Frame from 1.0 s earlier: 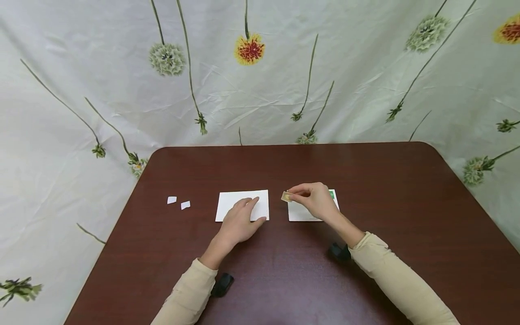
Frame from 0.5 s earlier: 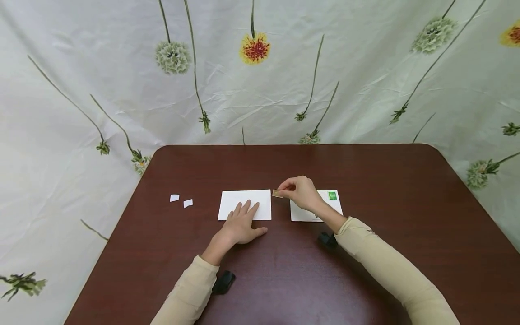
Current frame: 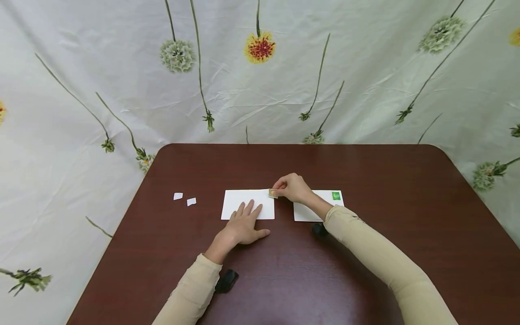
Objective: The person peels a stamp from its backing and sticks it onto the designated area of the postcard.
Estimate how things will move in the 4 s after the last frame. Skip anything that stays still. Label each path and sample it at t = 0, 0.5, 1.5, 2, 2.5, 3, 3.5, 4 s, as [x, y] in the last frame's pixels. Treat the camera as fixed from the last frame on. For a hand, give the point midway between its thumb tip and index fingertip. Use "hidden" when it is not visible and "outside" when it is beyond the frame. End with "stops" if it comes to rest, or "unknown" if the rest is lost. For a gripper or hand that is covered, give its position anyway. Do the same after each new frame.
right hand: [263, 192] [260, 193] [258, 191] [259, 191] [258, 190] [259, 183] [259, 181] unknown

